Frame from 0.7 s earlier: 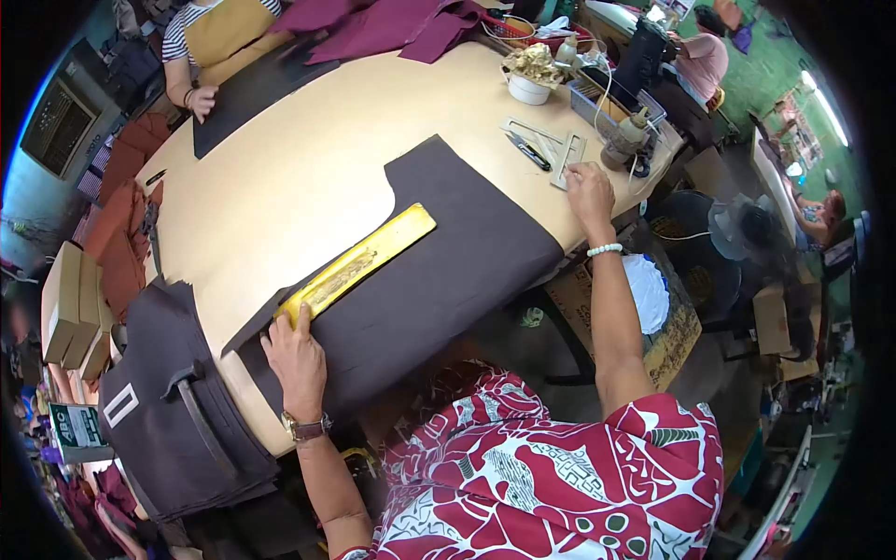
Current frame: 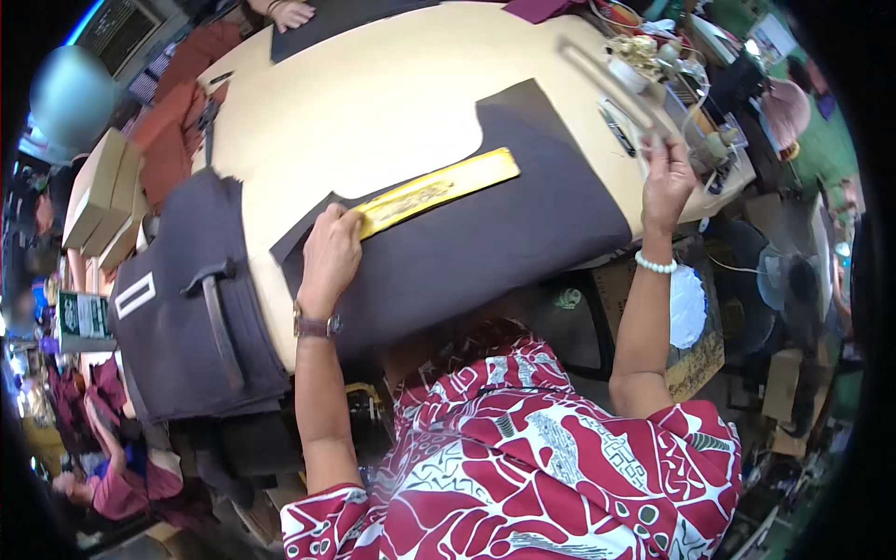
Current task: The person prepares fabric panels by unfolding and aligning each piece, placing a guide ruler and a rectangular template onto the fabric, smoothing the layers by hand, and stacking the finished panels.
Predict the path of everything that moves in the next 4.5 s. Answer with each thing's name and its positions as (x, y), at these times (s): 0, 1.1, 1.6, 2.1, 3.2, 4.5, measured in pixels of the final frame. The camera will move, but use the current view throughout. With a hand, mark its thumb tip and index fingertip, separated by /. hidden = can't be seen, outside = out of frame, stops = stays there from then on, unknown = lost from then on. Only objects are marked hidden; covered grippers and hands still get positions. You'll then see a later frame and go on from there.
yellow guide ruler: (434, 190) (423, 193) (428, 192) (422, 197) (549, 145) (566, 154)
white rectangular slotted template: (610, 84) (434, 224) (435, 223) (439, 221) (439, 221) (133, 301)
dark brown fabric panel: (462, 241) (462, 241) (462, 241) (462, 241) (462, 241) (197, 314)
left hand: (356, 222)/(358, 221) (377, 249)/(361, 218) (378, 248)/(364, 218) (382, 274)/(393, 247) (356, 266)/(329, 236) (102, 329)/(83, 314)
right hand: (649, 138)/(645, 128) (497, 203)/(508, 176) (496, 198)/(508, 178) (381, 277)/(386, 242) (556, 169)/(570, 160) (226, 217)/(217, 188)

